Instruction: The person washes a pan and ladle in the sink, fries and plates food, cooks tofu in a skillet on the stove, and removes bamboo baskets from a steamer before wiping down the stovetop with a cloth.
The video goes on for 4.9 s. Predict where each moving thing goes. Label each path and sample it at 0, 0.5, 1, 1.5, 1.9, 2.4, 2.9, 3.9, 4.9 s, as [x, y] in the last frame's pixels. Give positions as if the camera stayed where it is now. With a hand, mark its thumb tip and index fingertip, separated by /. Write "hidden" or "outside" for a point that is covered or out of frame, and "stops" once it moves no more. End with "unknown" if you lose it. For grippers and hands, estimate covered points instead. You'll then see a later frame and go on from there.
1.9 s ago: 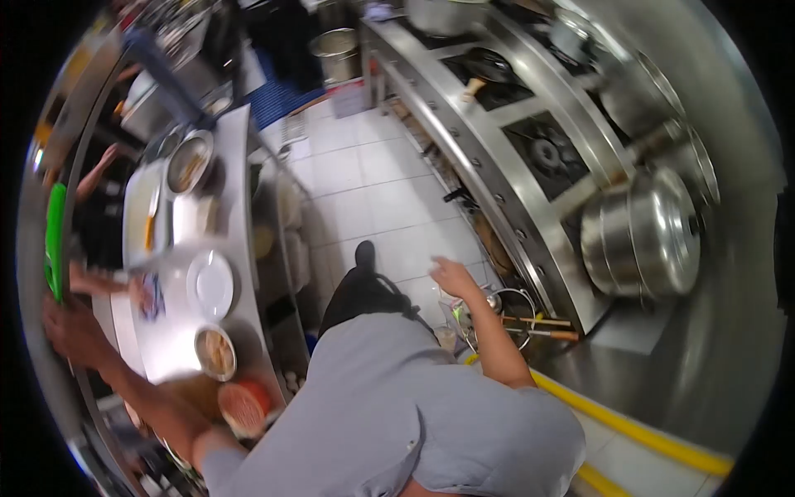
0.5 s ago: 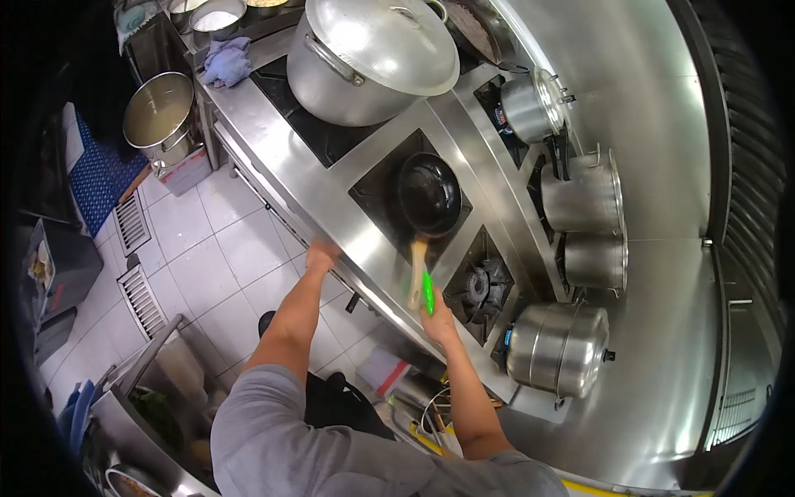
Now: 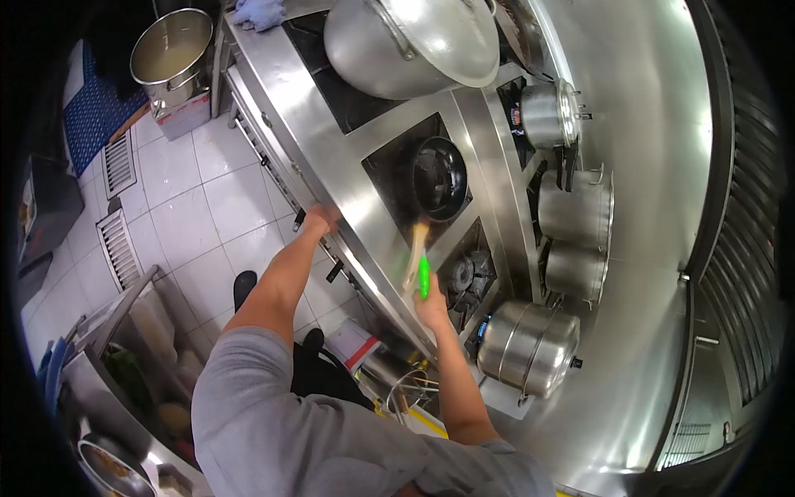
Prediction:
green long-neck gas lighter: [424, 273] [419, 274] [431, 280] [427, 279] [349, 364] hidden hidden hidden hidden
stove burner knob: [317, 217] [311, 250] hidden hidden hidden hidden hidden hidden hidden
white tofu square: hidden hidden [174, 493] [174, 493] [174, 493] [174, 493] [174, 493] outside [347, 379]
left hand: [328, 230]/[322, 225] [319, 251]/[315, 259] [256, 429]/[255, 426] [297, 491]/[292, 487] outside outside outside outside [368, 393]/[348, 366]
right hand: [417, 291]/[430, 270] [415, 286]/[418, 269] [415, 284]/[418, 274] [406, 272]/[410, 268] [332, 375]/[338, 362] unknown

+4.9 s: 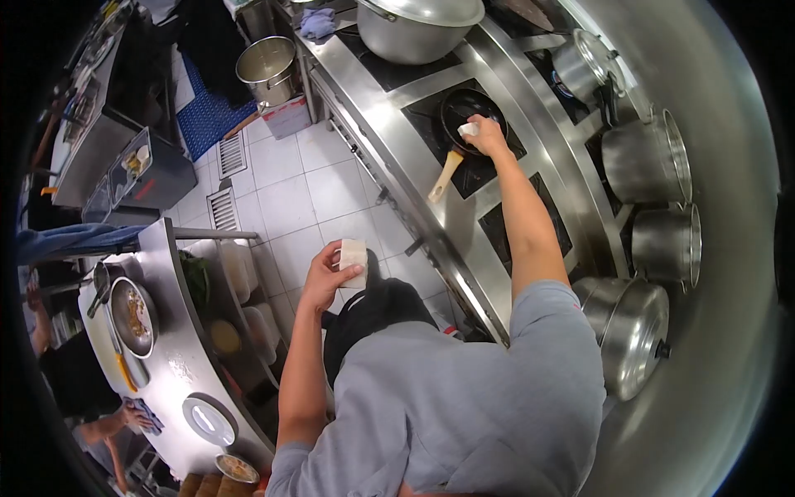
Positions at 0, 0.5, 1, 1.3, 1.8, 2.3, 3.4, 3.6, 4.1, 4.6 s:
white tofu square: [468, 129] [463, 114] stops
white tofu square: hidden hidden [456, 222] [484, 134] [484, 137] [484, 137] [484, 137] [483, 131] [481, 117] [480, 111]
white tofu square: [353, 263] [384, 248] [417, 244] [383, 227] [390, 196] [412, 215] [275, 276] [286, 265] [340, 238] [478, 160]
left hand: [361, 269]/[354, 244] [388, 267]/[376, 214] [429, 241]/[431, 214] [394, 216]/[386, 202] [384, 184]/[374, 182] [418, 194]/[397, 194] [265, 272]/[272, 272] [278, 262]/[280, 260] [340, 227]/[337, 226] [490, 187]/[488, 125]
right hand: [463, 135]/[469, 116] [406, 244]/[392, 218] [462, 221]/[452, 202] [484, 145]/[481, 122] [410, 215]/[413, 185] [422, 225]/[427, 209] [457, 126]/[462, 116] [458, 124]/[458, 109] [483, 131]/[492, 120] [485, 162]/[475, 145]

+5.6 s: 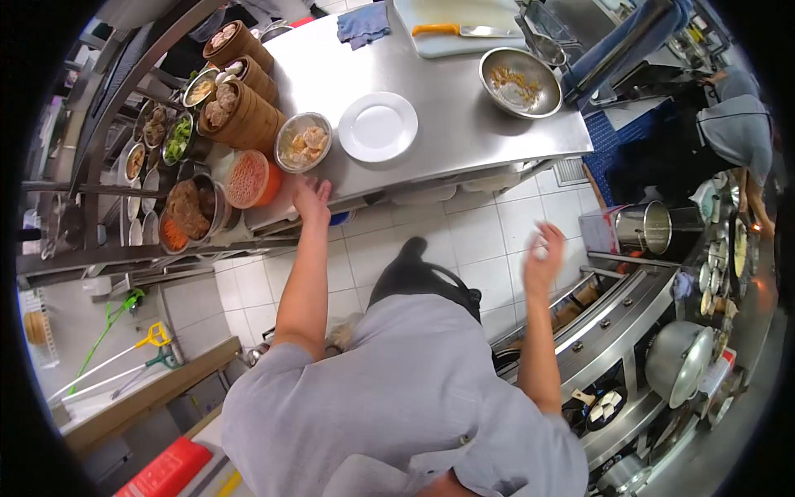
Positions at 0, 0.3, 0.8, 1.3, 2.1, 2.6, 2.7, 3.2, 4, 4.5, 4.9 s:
small steel batter bowl: [303, 142] [311, 143] [514, 192] [703, 385] [728, 381] [742, 331] [743, 328] [739, 329] [725, 387] [739, 347] [748, 346]
battered meat slice: hidden hidden hidden hidden [703, 416] [682, 412] stops
battered meat slice: hidden hidden hidden hidden hidden hidden hidden [727, 332] [727, 405] [680, 406] [720, 394]
left hand: [303, 175]/[308, 175] [303, 161]/[306, 161] [484, 205]/[485, 197] [700, 368]/[699, 367] [726, 370]/[723, 369] [744, 318]/[742, 318] [743, 314]/[741, 314] [727, 322]/[728, 321] [720, 378]/[719, 379] [738, 334]/[737, 334] [742, 334]/[742, 335]
right hand: [538, 241]/[542, 228] [369, 159]/[370, 152] [520, 208]/[526, 198] [694, 398]/[698, 396] [701, 418]/[700, 420] [680, 427]/[678, 428] [697, 428]/[696, 429] [728, 333]/[733, 330] [727, 408]/[727, 409] [685, 410]/[684, 412] [730, 396]/[730, 396]

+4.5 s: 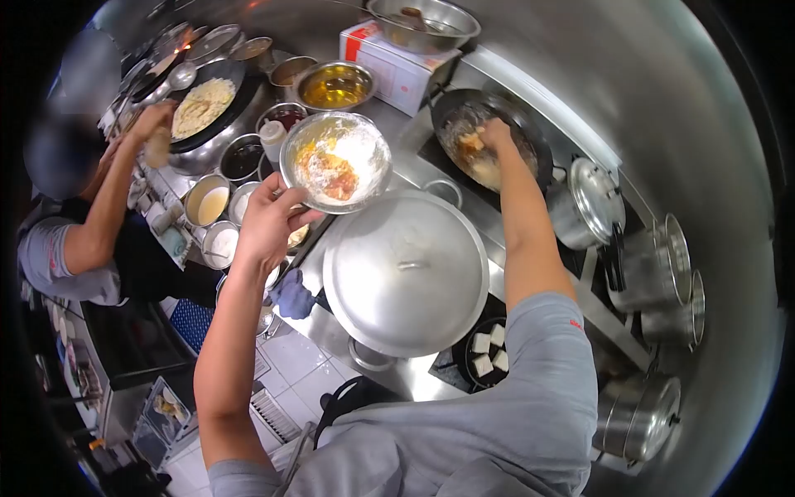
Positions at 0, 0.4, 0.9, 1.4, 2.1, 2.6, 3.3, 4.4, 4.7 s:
small steel batter bowl: [335, 162] [325, 182] [501, 198] [485, 153] [272, 249] [387, 460] outside outside outside
battered meat slice: [332, 175] [324, 196] [496, 191] [531, 115] [494, 156] hidden hidden hidden hidden
left hand: [306, 189]/[308, 181] [299, 207]/[301, 199] [476, 206]/[468, 207] [466, 154]/[462, 152] [236, 307]/[238, 291] [347, 478]/[342, 472] outside outside outside
right hand: [480, 132]/[482, 129] [478, 106]/[472, 98] [503, 187]/[507, 171] [543, 110]/[540, 107] [557, 125]/[565, 125] [687, 454]/[688, 440] outside outside outside

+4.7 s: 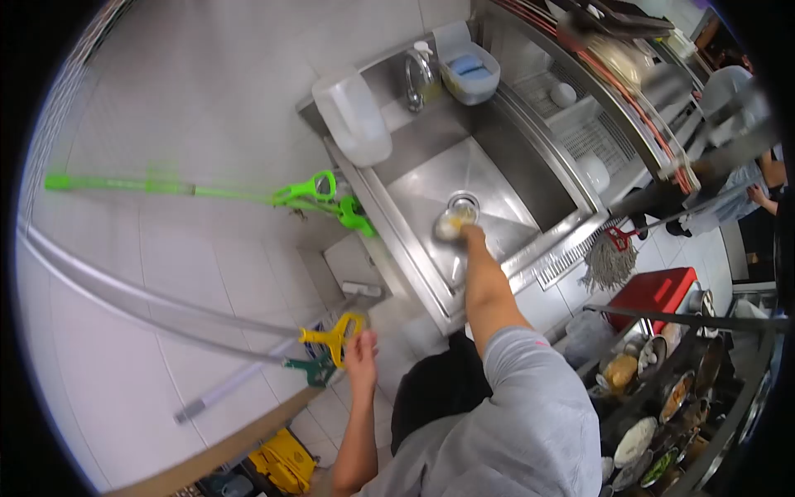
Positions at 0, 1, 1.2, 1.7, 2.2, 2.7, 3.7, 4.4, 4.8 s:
left hand: [365, 335]/[367, 333] [445, 172]/[455, 178] [433, 165]/[445, 168] [448, 182]/[457, 186] [443, 175]/[456, 171] [451, 160]/[450, 161] [462, 158]/[462, 160] [514, 408]/[519, 402] outside/[530, 496]
right hand: [459, 228]/[465, 231] [448, 174]/[446, 176] [446, 169]/[444, 168] [457, 186]/[457, 187] [451, 176]/[447, 174] [468, 178]/[466, 176] [518, 291]/[523, 292] outside outside

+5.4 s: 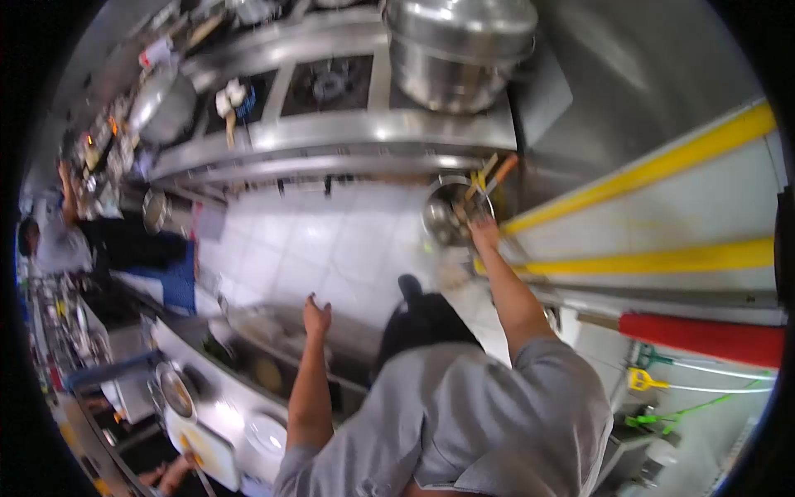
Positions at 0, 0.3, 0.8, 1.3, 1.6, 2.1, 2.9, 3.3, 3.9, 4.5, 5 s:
long metal tongs: [472, 214] [473, 199] [471, 153] [472, 145] [471, 138] outside outside [285, 169] [200, 472] [220, 463] [308, 387]
domed steel steamer lid with black knob: [462, 22] [462, 22] [477, 26] outside outside outside stops
bamboo basket of white dumplings: hidden hidden hidden [418, 20] [418, 20] [418, 20] outside [416, 149] [278, 447] [275, 440] hidden
left hand: [328, 303]/[311, 292] [319, 103]/[317, 85] outside outside outside unknown
right hand: [472, 219]/[484, 214] [462, 197]/[477, 199] [485, 167]/[493, 173] [481, 161]/[491, 165] [476, 155]/[488, 160] outside outside [122, 436]/[335, 273] [172, 489]/[190, 487] [206, 486]/[207, 488] outside/[310, 478]

